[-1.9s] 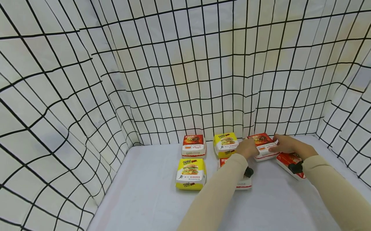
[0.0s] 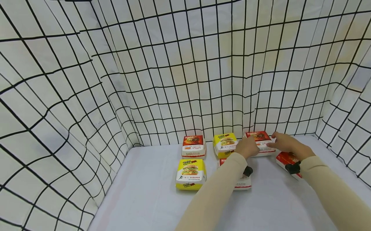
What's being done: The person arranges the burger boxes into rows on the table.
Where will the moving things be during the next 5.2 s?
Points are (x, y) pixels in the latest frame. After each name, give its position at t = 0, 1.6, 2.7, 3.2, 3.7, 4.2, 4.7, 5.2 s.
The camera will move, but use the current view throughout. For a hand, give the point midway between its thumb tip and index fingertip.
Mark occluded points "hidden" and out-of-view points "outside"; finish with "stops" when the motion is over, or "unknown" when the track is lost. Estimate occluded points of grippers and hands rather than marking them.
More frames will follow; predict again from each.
red and white burger box: (293, 164) (298, 161) (292, 169) (290, 170) stops
left hand: (248, 145) (283, 166) (278, 172) (273, 171) (273, 171) (271, 170) stops
right hand: (262, 141) (303, 154) (298, 161) (294, 161) (290, 159) stops

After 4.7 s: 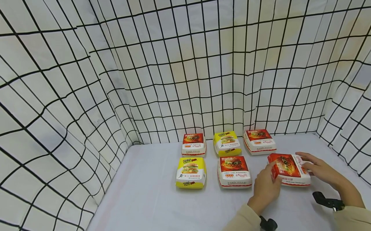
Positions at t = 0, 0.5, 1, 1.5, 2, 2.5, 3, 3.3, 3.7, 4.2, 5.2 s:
red and white burger box: (289, 170) (289, 170) (287, 169) (286, 170) (286, 170) (286, 170) (284, 170) (282, 168) (280, 167) (278, 166) (277, 166)
left hand: (272, 169) (270, 169) (268, 168) (268, 168) (265, 166) (265, 166) (265, 166) (264, 166) (263, 165) stops
right hand: (289, 158) (289, 158) (288, 159) (290, 160) (289, 162) (291, 162) (288, 163) (286, 162) (284, 162) stops

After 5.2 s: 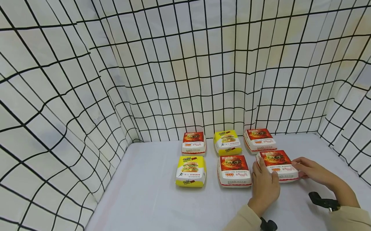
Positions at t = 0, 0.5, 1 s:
left hand: (261, 163) (267, 164) (274, 160)
right hand: (284, 162) (286, 161) (286, 155)

